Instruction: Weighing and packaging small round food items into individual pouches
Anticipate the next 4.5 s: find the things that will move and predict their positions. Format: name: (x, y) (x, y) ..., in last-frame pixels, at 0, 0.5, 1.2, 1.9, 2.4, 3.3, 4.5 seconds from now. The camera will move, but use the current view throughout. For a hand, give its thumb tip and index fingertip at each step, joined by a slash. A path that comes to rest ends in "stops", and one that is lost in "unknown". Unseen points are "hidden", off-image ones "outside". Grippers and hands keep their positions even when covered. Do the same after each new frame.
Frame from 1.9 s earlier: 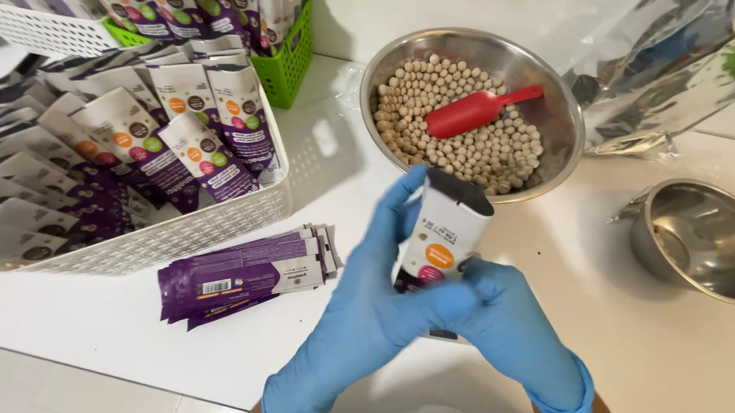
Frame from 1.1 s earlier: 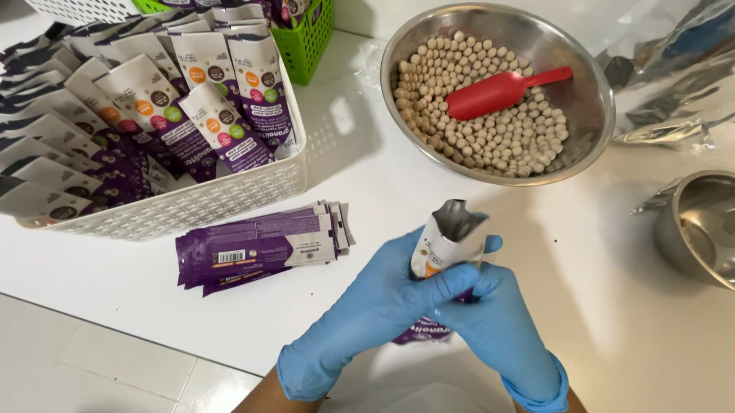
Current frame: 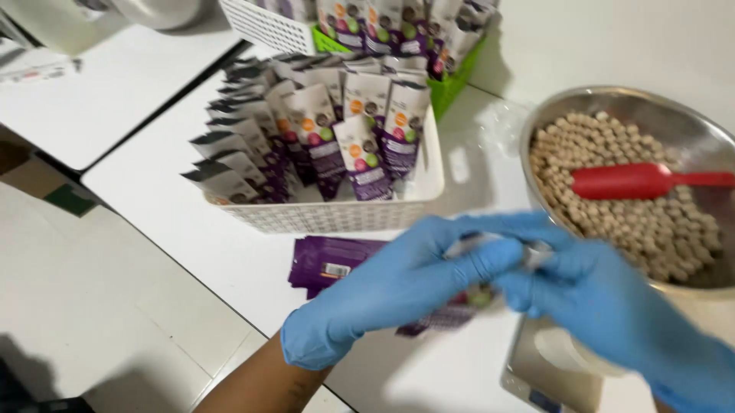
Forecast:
red plastic scoop: (629, 181) (629, 181) (629, 181) (613, 191) (639, 179) (606, 218) (634, 188)
purple and white pouch: (471, 281) (391, 149) (398, 126) (380, 139) stops
purple and white pouch: (363, 158) (363, 158) (355, 123) (345, 128) stops
left hand: (511, 241)/(549, 225) (398, 193)/(389, 202) (378, 197)/(362, 193) (499, 173)/(500, 177) (557, 272)/(581, 222) (581, 249)/(579, 184) (542, 338)/(543, 270)
right hand: (497, 290)/(496, 298) (401, 126)/(408, 129) (388, 186)/(394, 190) (614, 175)/(620, 180) (665, 197)/(650, 181) (607, 227)/(624, 242) (602, 236)/(605, 222)

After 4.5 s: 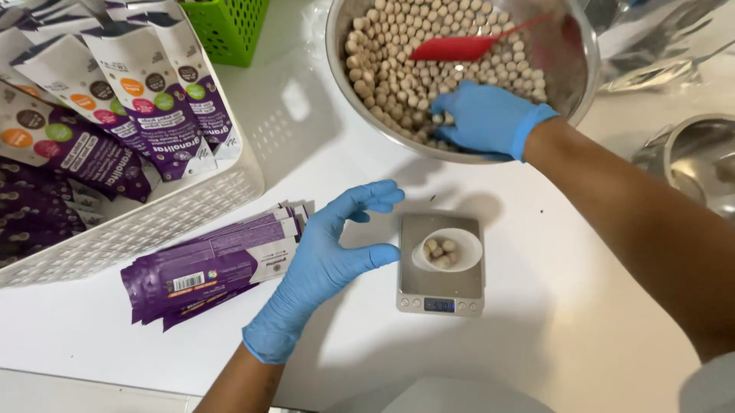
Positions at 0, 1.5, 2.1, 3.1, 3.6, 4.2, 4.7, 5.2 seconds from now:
small translucent plastic cup: (448, 250) (448, 250) (426, 256) (496, 228) (492, 178) (454, 235) (447, 246) (447, 246)
purple and white pouch: (210, 270) (210, 270) (210, 270) (310, 225) (436, 203) (386, 192) (175, 210) (343, 244)
left hand: (407, 258)/(393, 185) (272, 248)/(274, 244) (443, 274)/(420, 246) (316, 219)/(318, 214) (423, 186)/(432, 185) (362, 164)/(368, 162) (126, 175)/(144, 162) (327, 203)/(341, 207)
right hand: (452, 118)/(453, 101) (480, 86)/(483, 89) (427, 249)/(436, 265) (486, 236)/(495, 206) (560, 173)/(494, 150) (439, 257)/(470, 183) (309, 334)/(294, 308) (396, 253)/(390, 175)

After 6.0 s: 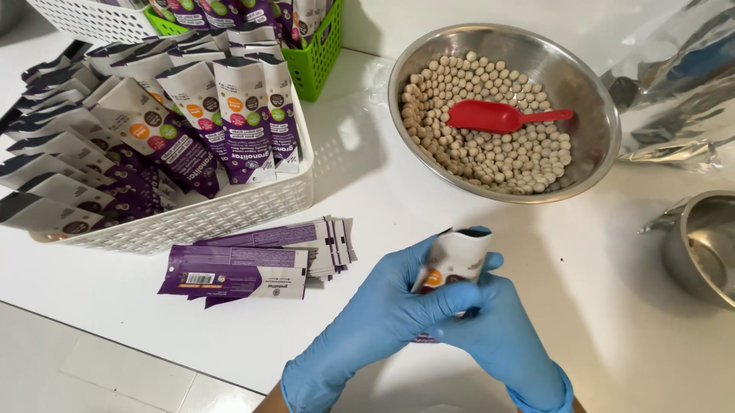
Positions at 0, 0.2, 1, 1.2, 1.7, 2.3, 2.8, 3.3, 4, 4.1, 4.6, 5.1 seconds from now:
red plastic scoop: (491, 117) (491, 117) (491, 117) (491, 117) (491, 117) (507, 117) (493, 141) (540, 130) (527, 132) (508, 126) stops
purple and white pouch: (450, 275) (442, 280) (414, 278) (348, 223) (275, 128) (267, 115) stops
left hand: (474, 285)/(485, 234) (478, 285)/(483, 242) (401, 202)/(433, 206) (317, 179)/(365, 160) (289, 172)/(292, 182) (300, 125)/(289, 145) (475, 192)/(438, 112) (497, 281)/(501, 227) (471, 277)/(467, 217) (416, 240)/(411, 204) (287, 280)/(287, 258) (283, 284)/(284, 275)
right hand: (431, 311)/(428, 302) (414, 326)/(414, 315) (395, 367)/(384, 319) (383, 206)/(366, 176) (273, 92)/(274, 79) (538, 105)/(532, 107) (520, 141)/(501, 130) (569, 133)/(559, 128) (556, 127)/(561, 127) (494, 163)/(501, 154) (508, 159)/(500, 156) (491, 224)/(478, 211)

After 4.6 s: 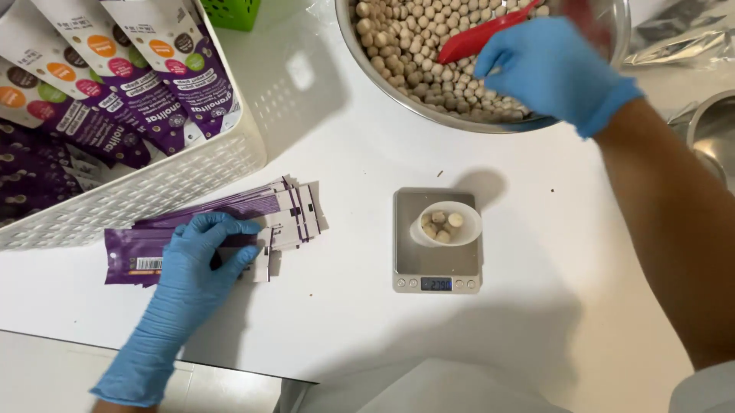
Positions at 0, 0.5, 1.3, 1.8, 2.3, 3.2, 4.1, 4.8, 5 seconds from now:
small translucent plastic cup: (447, 224) (447, 224) (447, 224) (497, 149) (592, 107) hidden (451, 226) stops
purple and white pouch: (184, 256) (184, 254) (408, 174) (429, 168) (427, 153) (419, 248) (275, 258) (164, 57) (214, 49)
left hand: (254, 250)/(250, 227) (249, 256)/(248, 247) (398, 155)/(399, 155) (413, 152)/(414, 153) (393, 133)/(400, 143) (452, 232)/(472, 180) (239, 155)/(350, 147) (231, 129)/(234, 143) (248, 121)/(241, 134)
right hand: (491, 78)/(482, 76) (470, 167)/(455, 152) (464, 269)/(458, 190) (549, 145)/(490, 115) (555, 142)/(584, 75) (416, 262)/(411, 251) (338, 321)/(307, 261) outside outside

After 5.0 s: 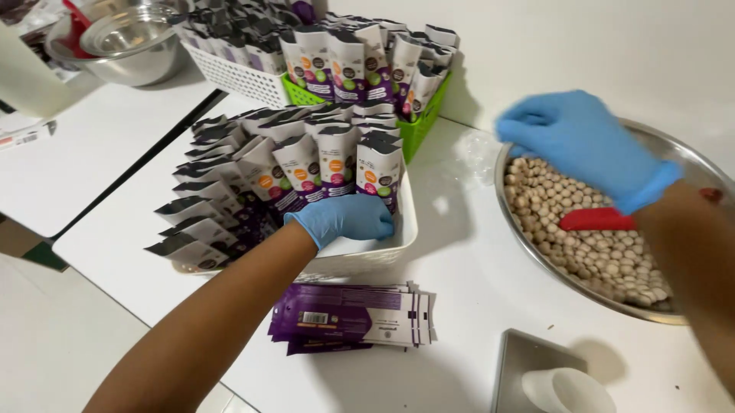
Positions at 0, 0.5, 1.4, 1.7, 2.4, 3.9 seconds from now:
red plastic scoop: (601, 219) (632, 191) (611, 232) (695, 326) (618, 238) (614, 246)
small translucent plastic cup: (568, 391) (568, 391) (568, 391) (579, 406) (570, 404) (570, 404)
purple and white pouch: (379, 174) (362, 194) stops
purple and white pouch: (345, 315) (345, 315) (345, 315) (345, 315) (345, 315) (323, 317)
left hand: (387, 231)/(374, 238) (469, 217)/(462, 222) (556, 283)/(569, 254) outside/(617, 367) (562, 397)/(549, 335) (382, 330)/(387, 312)
right hand: (495, 130)/(497, 131) (631, 185)/(621, 177) (613, 230)/(594, 211) (699, 302)/(655, 286) (619, 237)/(611, 230) (626, 371)/(622, 356)

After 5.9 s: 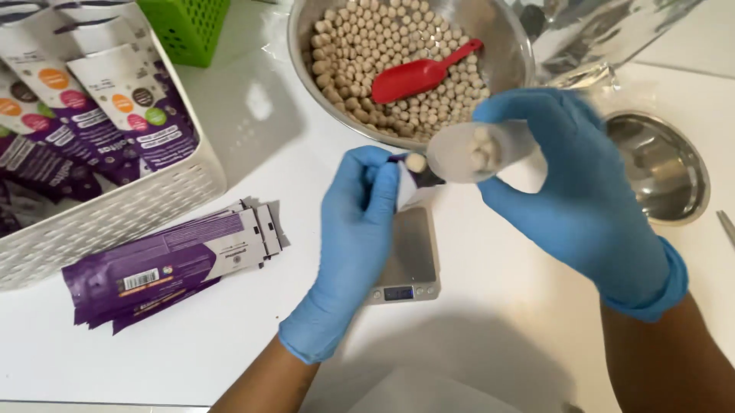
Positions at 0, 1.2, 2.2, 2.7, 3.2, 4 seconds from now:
small translucent plastic cup: (477, 151) (479, 151) hidden hidden hidden (371, 247)
purple and white pouch: (411, 184) (375, 209) (376, 251) (377, 250) (395, 263) (321, 269)
left hand: (384, 164)/(389, 164) (346, 187)/(350, 185) (403, 240)/(426, 209) (413, 249)/(413, 194) (425, 256)/(414, 206) (290, 187)/(369, 182)
right hand: (487, 173)/(487, 123) (465, 171)/(470, 129) (372, 283)/(372, 275) (384, 282)/(378, 277) (385, 293)/(378, 281) (326, 329)/(313, 259)

